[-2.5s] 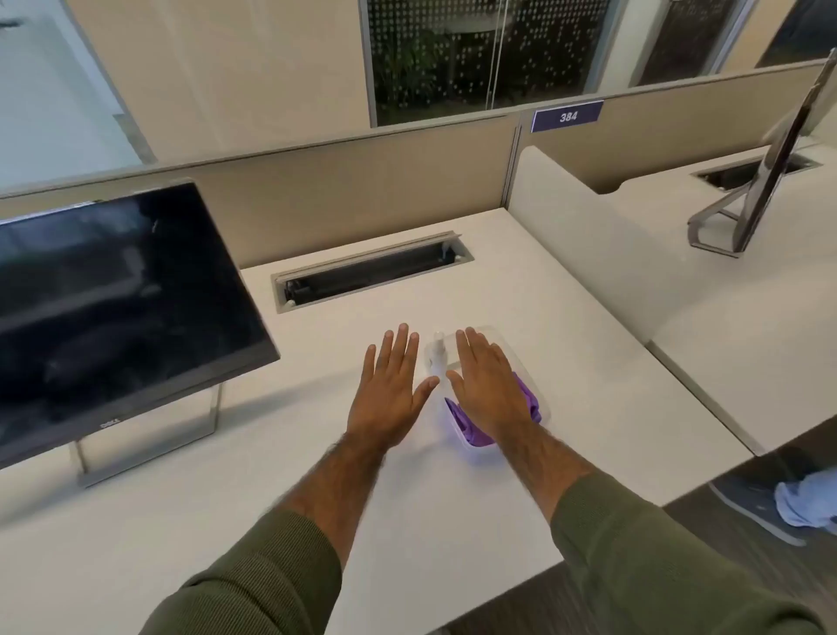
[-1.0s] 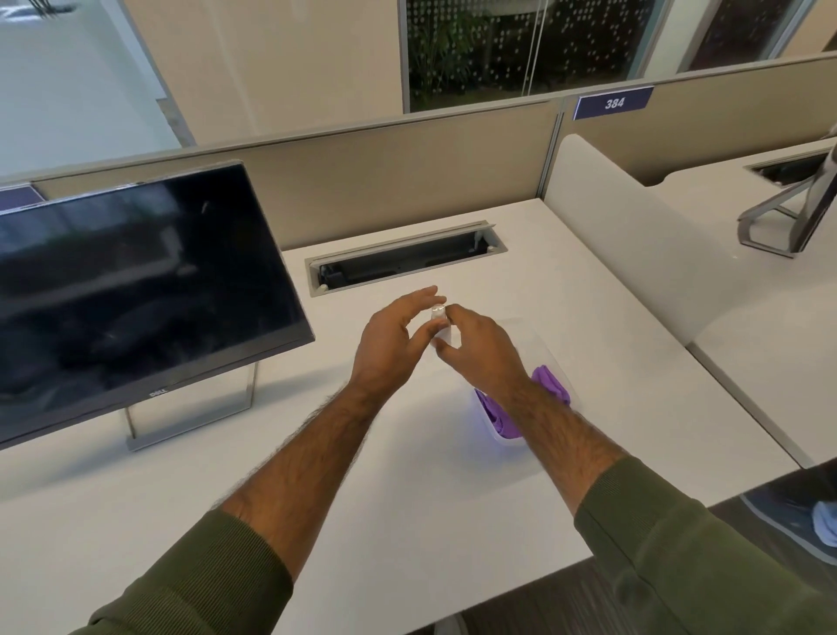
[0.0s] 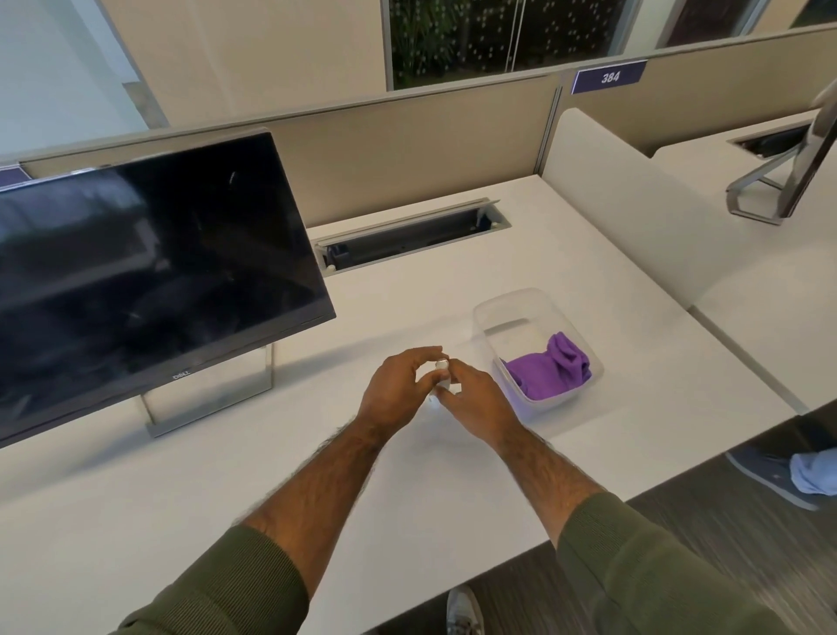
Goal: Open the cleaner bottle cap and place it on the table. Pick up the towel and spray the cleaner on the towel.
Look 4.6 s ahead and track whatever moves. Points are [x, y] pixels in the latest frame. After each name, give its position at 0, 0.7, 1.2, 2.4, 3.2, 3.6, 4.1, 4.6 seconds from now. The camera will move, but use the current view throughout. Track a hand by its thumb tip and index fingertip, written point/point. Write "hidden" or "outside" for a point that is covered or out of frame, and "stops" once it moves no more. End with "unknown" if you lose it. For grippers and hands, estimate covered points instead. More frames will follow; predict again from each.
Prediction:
small clear bottle cap: [442, 365] [439, 360] [440, 359] [436, 356] [396, 415] [394, 427] stops
left hand: [442, 368]/[443, 355] [436, 364]/[447, 353] [433, 364]/[444, 357] [446, 364]/[440, 361] [401, 416]/[400, 404] [402, 430]/[389, 401] [399, 385]/[378, 338] [567, 351]/[539, 301]
right hand: [433, 380]/[436, 368] [433, 370]/[434, 368] [437, 365]/[437, 369] [429, 372]/[432, 371] [428, 384]/[437, 375] [426, 386]/[437, 366] [478, 372]/[488, 336] [566, 348]/[555, 311]

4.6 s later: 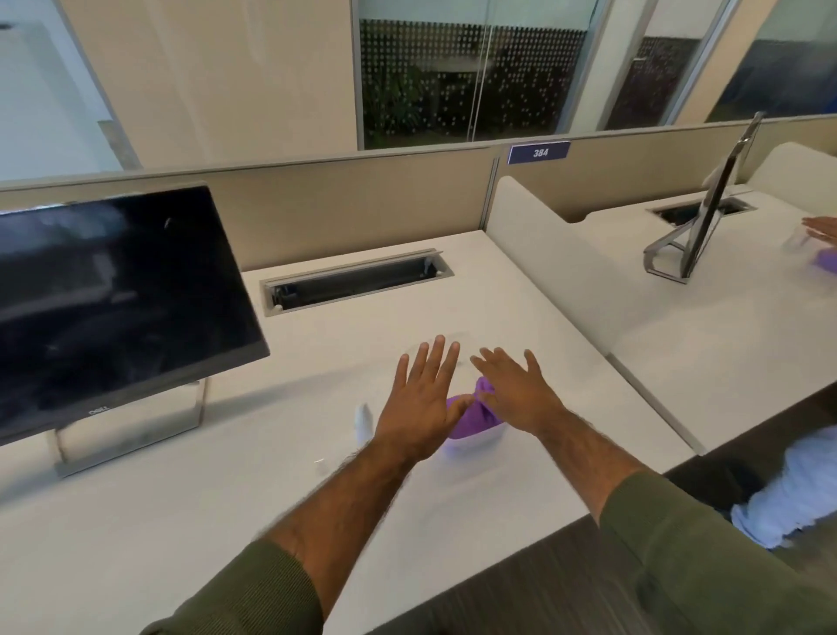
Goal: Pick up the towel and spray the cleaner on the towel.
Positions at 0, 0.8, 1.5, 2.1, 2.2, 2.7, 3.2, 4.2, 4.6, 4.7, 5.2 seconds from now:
small white spray bottle: [364, 426] [364, 426] [364, 426] [364, 426] [364, 426] [364, 426] [364, 426] [366, 397] [372, 399] [370, 399] [371, 389]
purple towel: [475, 412] [473, 415] [474, 382] [425, 324] [406, 331] [288, 426] [286, 435] [321, 407] stops
left hand: [473, 391]/[454, 344] [465, 410]/[437, 393] [455, 389]/[442, 360] [374, 301]/[418, 319] [347, 305]/[389, 325] [285, 402]/[299, 401] [283, 411]/[293, 412] [324, 384]/[328, 382] [327, 381]/[328, 379] stops
right hand: [482, 389]/[475, 355] [486, 408]/[477, 391] [500, 367]/[490, 362] [427, 360]/[417, 342] [407, 378]/[393, 361] [325, 428]/[322, 398] [356, 442]/[377, 406] [354, 392]/[355, 378] [359, 396]/[353, 370] [353, 394]/[353, 371] [352, 393]/[356, 353]

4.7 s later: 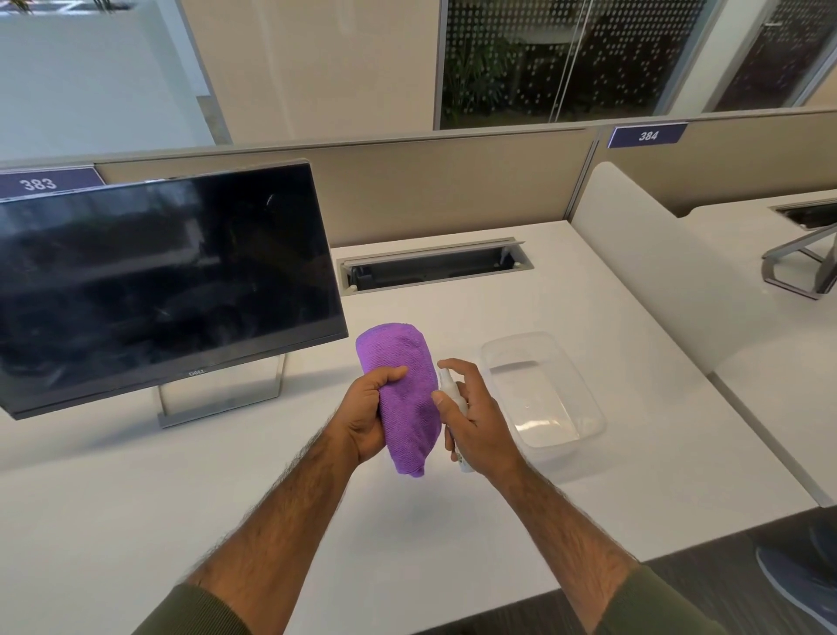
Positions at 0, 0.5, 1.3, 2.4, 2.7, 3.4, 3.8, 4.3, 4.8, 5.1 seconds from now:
small white spray bottle: [452, 398] [454, 387] [443, 392] [440, 379] [438, 381] [433, 374] [431, 369] [429, 397] [470, 400] [465, 413]
left hand: [408, 372]/[407, 368] [410, 370]/[410, 366] [406, 369]/[413, 364] [404, 361]/[406, 358] [404, 362]/[407, 358] [409, 372]/[416, 365] [408, 372]/[420, 367] [387, 348]/[406, 356] [386, 356]/[402, 364] [390, 362]/[406, 370]
right hand: [436, 390]/[438, 367] [435, 389]/[441, 348] [428, 396]/[422, 357] [424, 384]/[428, 344] [423, 389]/[420, 345] [424, 382]/[417, 336] [419, 376]/[413, 336] [415, 406]/[414, 361] [448, 407]/[470, 394] [447, 420]/[470, 406]

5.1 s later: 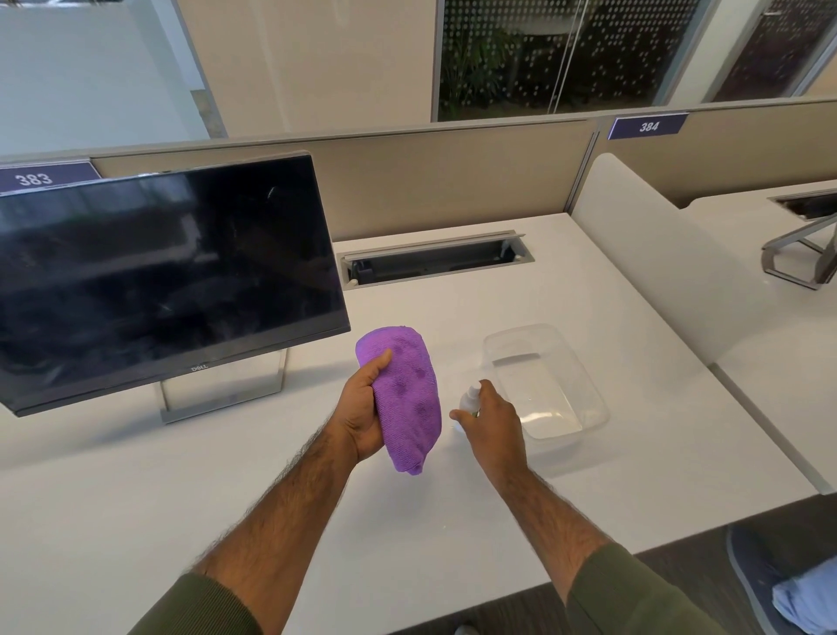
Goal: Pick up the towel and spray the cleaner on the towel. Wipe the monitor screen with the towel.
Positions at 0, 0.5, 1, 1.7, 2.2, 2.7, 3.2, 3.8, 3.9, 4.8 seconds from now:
purple towel: [403, 398] [404, 399] [400, 396] [351, 439] [303, 442] [193, 379] [48, 344] [143, 265] [145, 240] [21, 275]
left hand: [394, 355]/[409, 363] [395, 355]/[411, 364] [387, 353]/[404, 358] [338, 377]/[362, 392] [270, 395]/[297, 383] [187, 358]/[217, 348] [24, 309]/[96, 308] outside outside outside
right hand: [451, 413]/[473, 398] [449, 415]/[471, 397] [456, 410]/[480, 381] [365, 412]/[359, 391] [297, 422]/[313, 402] [142, 426]/[196, 340] [39, 344]/[60, 283] [148, 245]/[194, 213] [135, 236]/[176, 203] outside

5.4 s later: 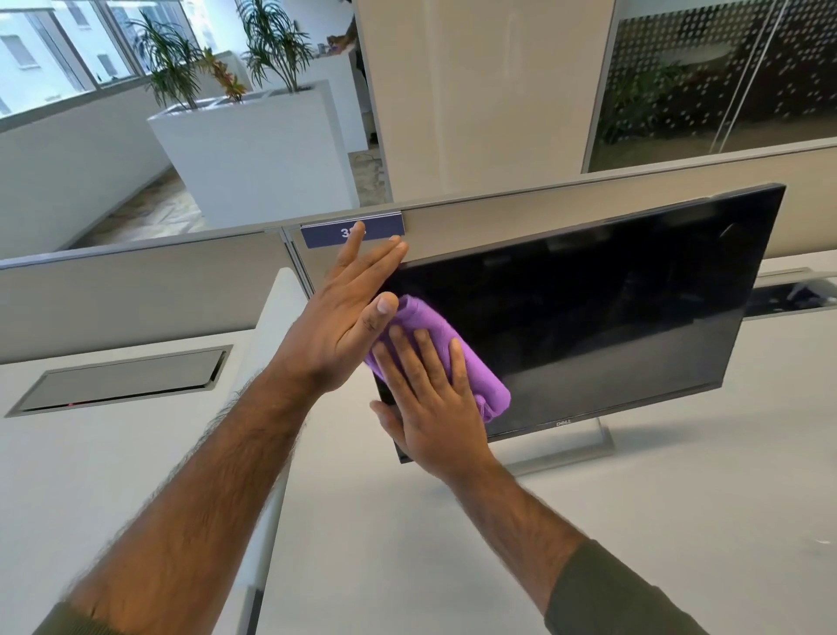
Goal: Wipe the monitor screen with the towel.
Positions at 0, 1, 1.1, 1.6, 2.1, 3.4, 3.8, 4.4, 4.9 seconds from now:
purple towel: [438, 360] [539, 313] [509, 326] [479, 399] [452, 432] [588, 312] [583, 292] [664, 258] [638, 292]
left hand: [390, 289]/[399, 242] [395, 288]/[403, 250] [395, 291]/[402, 250] [395, 294]/[401, 250] [398, 295]/[401, 250] [584, 263]/[551, 209] [579, 255]/[553, 215] [574, 254]/[553, 218] [683, 236]/[641, 196]
right hand: [381, 401]/[390, 349] [485, 315]/[529, 275] [462, 330]/[502, 288] [458, 408]/[479, 368] [433, 455]/[420, 419] [569, 309]/[609, 267] [542, 303]/[566, 255] [636, 256]/[683, 211] [583, 296]/[636, 250]

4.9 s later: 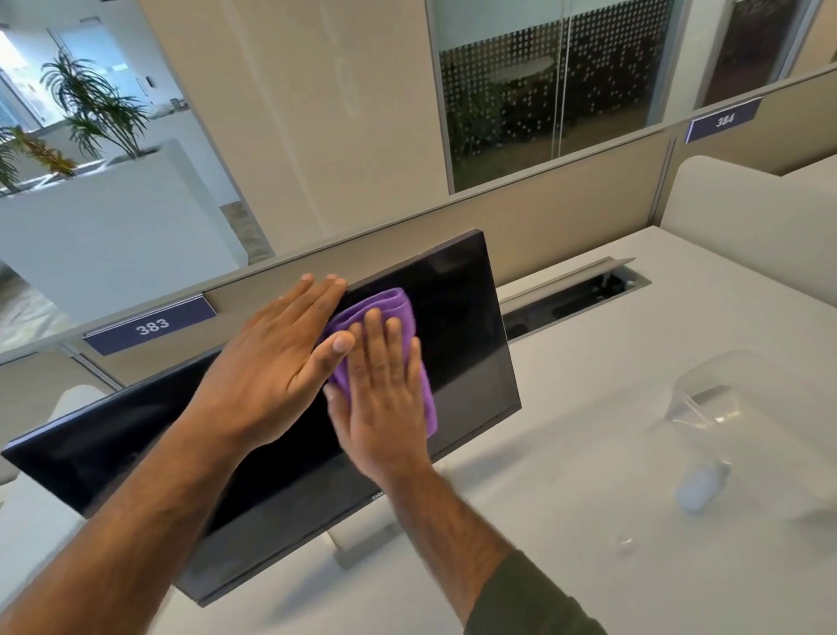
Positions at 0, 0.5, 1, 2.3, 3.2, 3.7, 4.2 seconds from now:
purple towel: [381, 363] [460, 359] [475, 385] [430, 415] [435, 435] [367, 476] [338, 495]
left hand: [341, 331]/[339, 276] [355, 330]/[349, 275] [357, 332]/[351, 275] [336, 340]/[337, 282] [219, 396]/[233, 327] [221, 399]/[236, 328] [108, 436]/[143, 362]
right hand: [330, 379]/[362, 323] [431, 343]/[478, 318] [468, 369]/[511, 354] [413, 404]/[464, 386] [431, 422]/[475, 413] [363, 459]/[421, 449] [319, 486]/[381, 478]

